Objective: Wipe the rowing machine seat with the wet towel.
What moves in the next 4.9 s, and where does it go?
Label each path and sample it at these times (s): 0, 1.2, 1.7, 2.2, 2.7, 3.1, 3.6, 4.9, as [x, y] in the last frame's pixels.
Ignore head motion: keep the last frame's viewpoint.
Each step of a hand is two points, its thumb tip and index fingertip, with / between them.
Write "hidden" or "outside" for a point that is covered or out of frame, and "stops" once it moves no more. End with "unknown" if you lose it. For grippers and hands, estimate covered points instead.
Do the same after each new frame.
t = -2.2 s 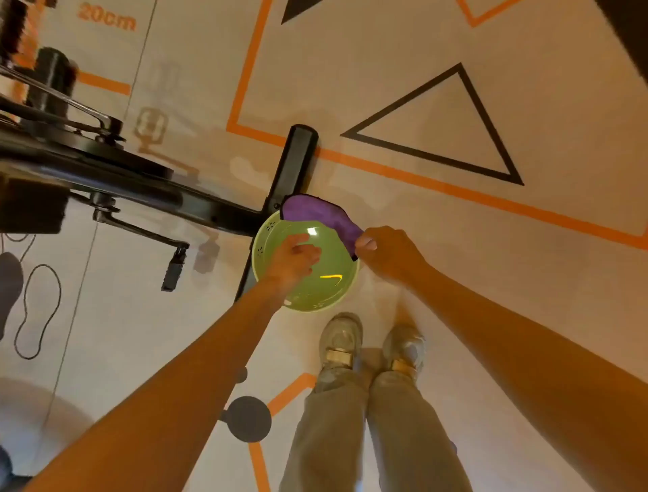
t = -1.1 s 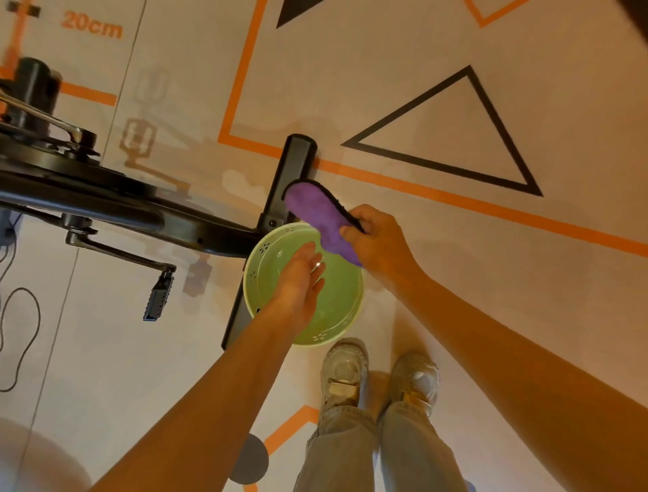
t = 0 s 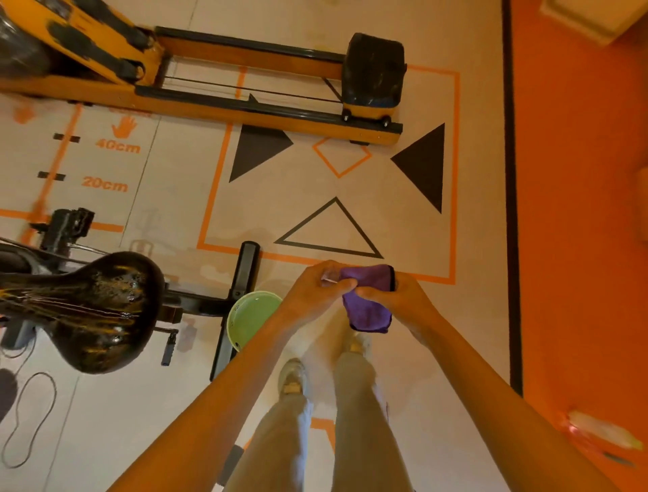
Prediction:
purple towel with black trim: [369, 297] [483, 143] [479, 62] [464, 18] [413, 66] [395, 73] [393, 84] [391, 61]
left hand: [355, 284]/[349, 284] [310, 126]/[311, 132] [357, 41]/[355, 54] [395, 12]/[393, 20] [385, 65]/[385, 67] [378, 84]/[377, 69] [379, 81]/[378, 68] [381, 79]/[380, 66]
right hand: [359, 291]/[359, 274] [480, 137]/[478, 136] [478, 49]/[478, 55] [463, 9]/[463, 14] [413, 60]/[415, 59] [395, 78]/[394, 66] [392, 92]/[387, 82] [388, 65]/[393, 50]

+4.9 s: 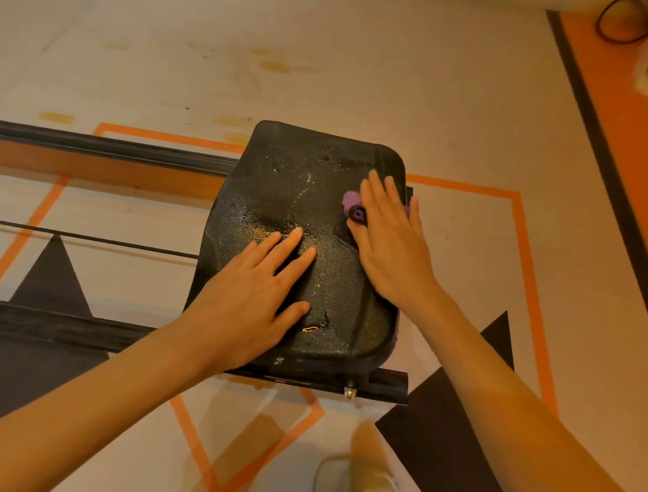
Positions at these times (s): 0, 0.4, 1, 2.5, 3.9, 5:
purple towel with black trim: [362, 207] [356, 192] [357, 196] [323, 173] [284, 126] [239, 147]
left hand: [311, 298]/[319, 232] [325, 257]/[322, 198] [327, 258]/[321, 207] [324, 255]/[315, 197] [268, 268]/[247, 211] [240, 274]/[200, 214]
right hand: [352, 219]/[369, 174] [363, 200]/[357, 163] [350, 215]/[360, 173] [323, 194]/[326, 154] [284, 144]/[287, 110] [244, 160]/[237, 132]

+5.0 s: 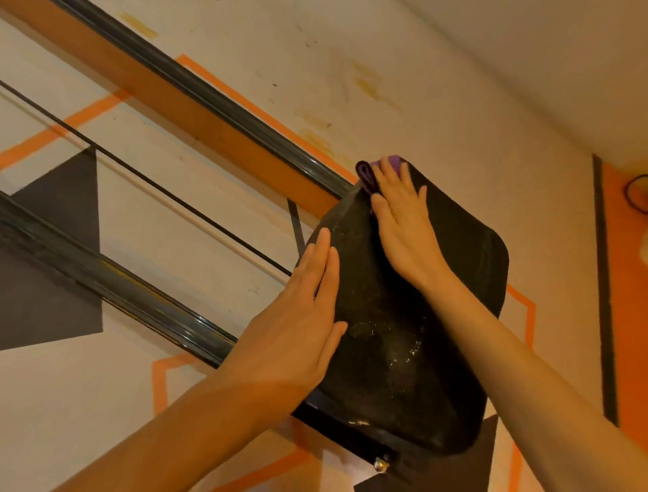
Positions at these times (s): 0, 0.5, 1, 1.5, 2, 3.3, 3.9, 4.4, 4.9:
purple towel with black trim: [377, 174] [348, 225] [362, 177] [323, 202] [311, 217] [299, 265] [322, 340] [331, 326] [381, 237]
left hand: [354, 315]/[340, 236] [343, 313]/[326, 237] [333, 305]/[314, 229] [330, 303]/[305, 227] [326, 298]/[301, 228] [277, 337]/[276, 277] [291, 343]/[285, 280] [296, 343]/[291, 281] [303, 356]/[300, 282]
right hand: [378, 191]/[380, 159] [357, 252]/[351, 208] [369, 168]/[359, 154] [329, 190]/[321, 197] [323, 201]/[310, 211] [316, 277]/[300, 239] [329, 382]/[325, 325] [341, 342]/[346, 285] [385, 250]/[400, 215]

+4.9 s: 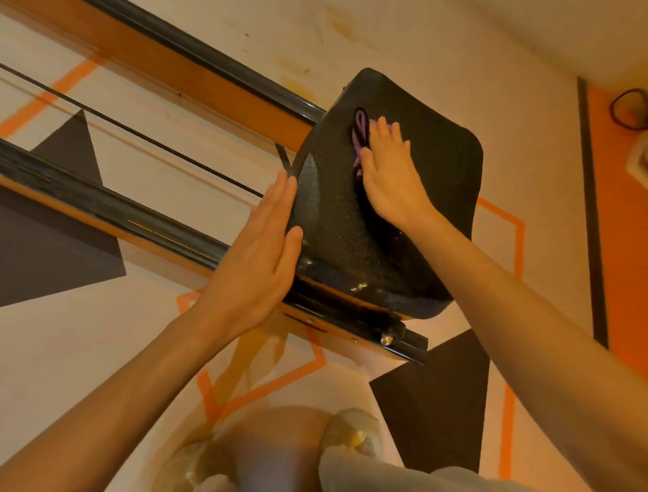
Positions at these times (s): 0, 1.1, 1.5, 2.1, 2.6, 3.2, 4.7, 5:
purple towel with black trim: [362, 140] [391, 242] [402, 245] [426, 262] [508, 329] [470, 285] [463, 249] [477, 181]
left hand: [302, 225]/[292, 171] [354, 242]/[344, 194] [356, 244]/[346, 195] [361, 242]/[355, 193] [440, 283]/[456, 231] [469, 287]/[484, 236] [464, 279]/[489, 232] [462, 277]/[490, 232]
right hand: [367, 149]/[377, 118] [400, 265]/[396, 222] [413, 262]/[411, 224] [429, 283]/[430, 252] [520, 335]/[508, 306] [471, 298]/[476, 271] [467, 258]/[468, 231] [478, 194]/[479, 176]

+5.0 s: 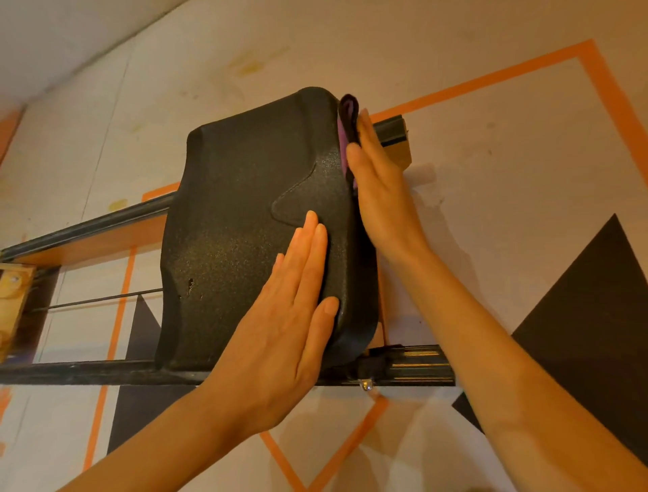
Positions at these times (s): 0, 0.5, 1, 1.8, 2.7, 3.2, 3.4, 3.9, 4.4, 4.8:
purple towel with black trim: [348, 134] [353, 138] [362, 196] [363, 334] [292, 329] [340, 342] [235, 358] [312, 338] [305, 337] [256, 343]
left hand: [338, 300]/[328, 223] [342, 297]/[330, 220] [345, 296]/[332, 222] [178, 346]/[173, 293] [171, 354]/[166, 304] [170, 354]/[167, 304] [171, 353]/[169, 304] [170, 353]/[167, 304] [170, 351]/[168, 303] [167, 368]/[164, 320]
right hand: [351, 151]/[357, 120] [360, 154]/[358, 124] [365, 206]/[369, 164] [371, 356]/[373, 290] [324, 341]/[266, 350] [377, 335]/[304, 363] [267, 371]/[221, 378] [349, 353]/[286, 356] [342, 351]/[277, 355] [290, 368]/[242, 360]

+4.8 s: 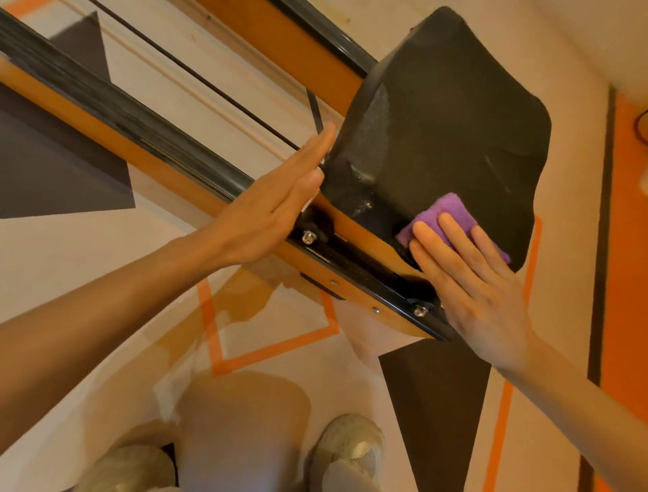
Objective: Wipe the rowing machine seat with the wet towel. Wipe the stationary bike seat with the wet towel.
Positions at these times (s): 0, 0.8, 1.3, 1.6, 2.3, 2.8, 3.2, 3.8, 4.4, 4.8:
purple towel with black trim: [448, 227] [356, 154] [400, 211] [362, 168] [346, 189] hidden hidden hidden hidden hidden
left hand: [321, 172]/[328, 124] [304, 180]/[328, 149] [306, 176]/[325, 139] [305, 179]/[328, 143] [272, 222]/[288, 193] unknown
right hand: [441, 263]/[424, 229] [354, 208]/[335, 167] [406, 253]/[378, 211] [348, 223]/[341, 171] [353, 222]/[333, 191] unknown

